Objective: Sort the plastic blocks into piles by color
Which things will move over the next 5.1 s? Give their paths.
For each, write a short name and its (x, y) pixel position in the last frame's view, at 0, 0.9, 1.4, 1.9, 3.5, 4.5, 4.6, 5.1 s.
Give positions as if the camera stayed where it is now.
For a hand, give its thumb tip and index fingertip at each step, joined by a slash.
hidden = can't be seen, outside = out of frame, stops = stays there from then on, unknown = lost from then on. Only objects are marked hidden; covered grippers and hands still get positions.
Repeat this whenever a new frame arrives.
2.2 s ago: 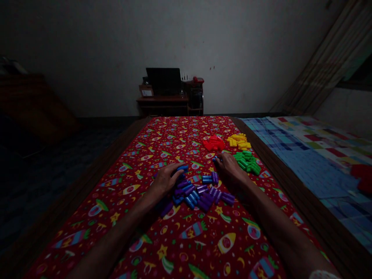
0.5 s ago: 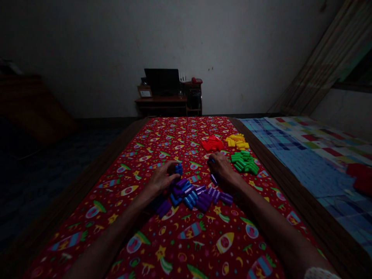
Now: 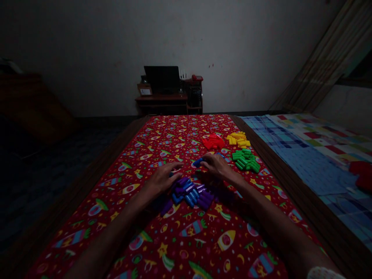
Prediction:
blue plastic block: hidden (185, 176) (199, 159) (209, 156) hidden hidden hidden hidden
blue plastic block: (192, 198) (192, 198) (192, 198) (192, 198) (176, 165) (213, 164) stops
blue plastic block: (177, 198) (177, 198) (177, 198) (177, 198) (172, 182) (177, 186) stops
left hand: (183, 174)/(184, 167) (188, 182)/(190, 162) (182, 172)/(185, 163) (177, 186)/(185, 176) (158, 155)/(170, 159) (169, 159)/(170, 162) (171, 159)/(171, 161) (187, 179)/(186, 176)
right hand: (202, 164)/(200, 164) (188, 179)/(181, 170) (202, 160)/(197, 157) (211, 153)/(210, 155) (180, 176)/(177, 162) (219, 165)/(222, 165) (217, 164)/(221, 166) (207, 164)/(204, 162)

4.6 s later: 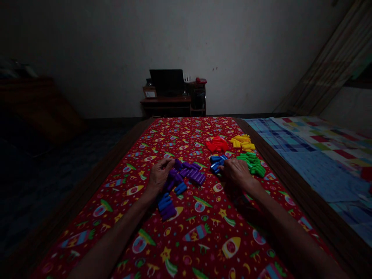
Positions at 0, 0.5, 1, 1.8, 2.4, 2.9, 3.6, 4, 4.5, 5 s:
blue plastic block: (181, 188) (182, 189) (186, 184) (192, 174) (191, 173) (194, 176) (196, 179) (199, 178) (224, 171) hidden
purple plastic block: hidden (207, 164) (224, 159) (223, 160) (194, 203) stops
left hand: (175, 161)/(175, 163) (190, 182)/(190, 178) (185, 188)/(189, 179) (191, 180)/(192, 167) (191, 179)/(192, 166) (192, 179)/(194, 172) (193, 180)/(194, 177) (196, 181)/(196, 178) (176, 167)/(180, 159) (175, 169)/(176, 165)
right hand: (220, 167)/(225, 169) (210, 167)/(207, 165) (224, 159)/(222, 161) (226, 164)/(222, 161) (230, 173)/(227, 169) (229, 164)/(226, 164) (224, 163)/(215, 160) (204, 183)/(199, 178) (230, 163)/(231, 166) (228, 160)/(226, 162)

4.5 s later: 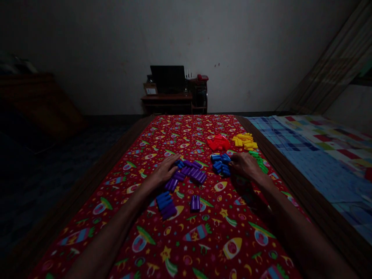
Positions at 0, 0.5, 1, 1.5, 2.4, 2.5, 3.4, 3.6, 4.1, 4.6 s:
blue plastic block: (181, 164) (175, 166) (200, 174) (223, 159) hidden hidden hidden hidden hidden hidden
blue plastic block: (164, 200) (164, 200) (165, 199) (167, 199) (204, 165) (219, 152) hidden hidden hidden hidden
purple plastic block: (195, 203) (195, 203) (195, 203) (195, 203) (195, 203) (195, 203) (186, 189) (185, 189) hidden hidden
purple plastic block: (198, 176) (198, 176) (198, 176) (198, 176) (198, 176) (198, 176) (197, 171) (195, 172) (218, 182) hidden
left hand: (177, 166)/(181, 157) (176, 167)/(177, 163) (198, 177)/(199, 172) (163, 198)/(167, 191) (188, 178)/(189, 170) (187, 181)/(188, 168) (180, 197)/(186, 170) (183, 204)/(187, 174) (183, 180)/(182, 166) (174, 171)/(178, 163)
right hand: (232, 162)/(233, 165) (230, 159)/(228, 161) (206, 175)/(201, 174) (227, 156)/(226, 162) (211, 166)/(208, 167) (223, 156)/(221, 157) (203, 178)/(199, 169) (196, 184)/(191, 166) (223, 187)/(217, 180) (224, 190)/(219, 188)

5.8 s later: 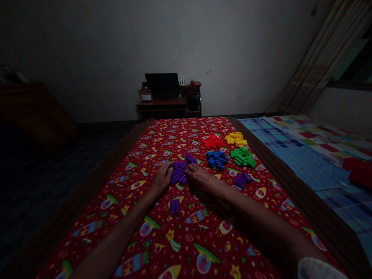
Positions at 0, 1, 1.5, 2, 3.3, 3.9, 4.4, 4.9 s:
purple plastic block: (189, 171) (221, 165) hidden hidden hidden hidden hidden hidden
purple plastic block: (191, 160) (191, 160) (191, 160) (187, 164) (211, 182) hidden hidden hidden
purple plastic block: hidden hidden hidden hidden (185, 167) (185, 167) (185, 168) (214, 174)
left hand: (172, 168)/(176, 163) (172, 169)/(177, 166) (173, 169)/(177, 165) (175, 170)/(177, 160) (198, 188)/(202, 183) (176, 176)/(180, 170) (179, 180)/(182, 173) (184, 180)/(188, 172)
right hand: (194, 180)/(185, 174) (226, 176)/(221, 170) (216, 172)/(212, 170) (191, 172)/(186, 167) (219, 184)/(213, 181) (244, 172)/(239, 173) (192, 177)/(186, 174) (220, 182)/(214, 178)

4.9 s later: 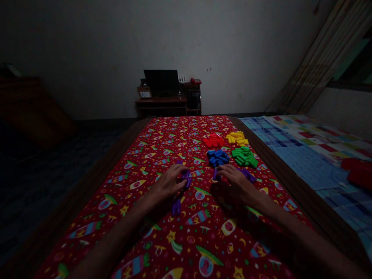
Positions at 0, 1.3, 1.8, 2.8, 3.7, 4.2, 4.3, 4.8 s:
purple plastic block: (176, 207) (176, 207) (176, 207) hidden (200, 188) (199, 189) stops
purple plastic block: (185, 175) (169, 187) (173, 186) (204, 183) hidden hidden hidden hidden
left hand: (185, 180)/(188, 172) (171, 188)/(172, 177) (173, 186)/(177, 175) (203, 185)/(202, 175) (200, 194)/(201, 178) (180, 209)/(184, 195) (179, 209)/(184, 197) (202, 198)/(203, 178)
right hand: (221, 181)/(215, 178) (246, 177)/(240, 176) (189, 192)/(181, 186) (210, 195)/(200, 183) (227, 197)/(217, 186) (252, 175)/(247, 171) (256, 178)/(250, 175) (238, 187)/(230, 177)

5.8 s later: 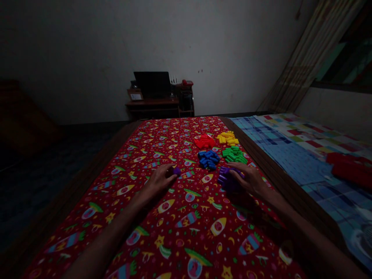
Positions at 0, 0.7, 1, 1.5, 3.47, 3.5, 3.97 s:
small purple plastic block: (177, 171) (222, 172) hidden hidden hidden hidden hidden
pile of red blocks: (204, 142) (204, 142) (204, 142) (204, 142) (169, 158) (168, 160) (168, 163)
pile of yellow blocks: (228, 139) (228, 139) (228, 139) (228, 139) (178, 152) stops
pile of green blocks: (234, 156) (234, 156) (234, 156) (234, 156) (207, 168) (207, 167) (208, 163)
pile of blue blocks: (209, 160) (209, 160) (209, 160) (209, 160) (192, 173) (193, 173) (190, 170)
pile of purple blocks: (230, 179) (230, 179) (230, 179) (230, 179) (216, 174) (215, 175) (229, 187)
left hand: (177, 175)/(177, 167) (187, 180)/(190, 173) (182, 177)/(185, 173) (135, 171)/(138, 167) (138, 170)/(141, 170) (137, 170)/(140, 169) (213, 207)/(219, 192)
right hand: (231, 174)/(224, 168) (228, 176)/(221, 172) (234, 173)/(228, 169) (266, 138)/(259, 141) (171, 137)/(166, 145) (172, 135)/(167, 143) unknown

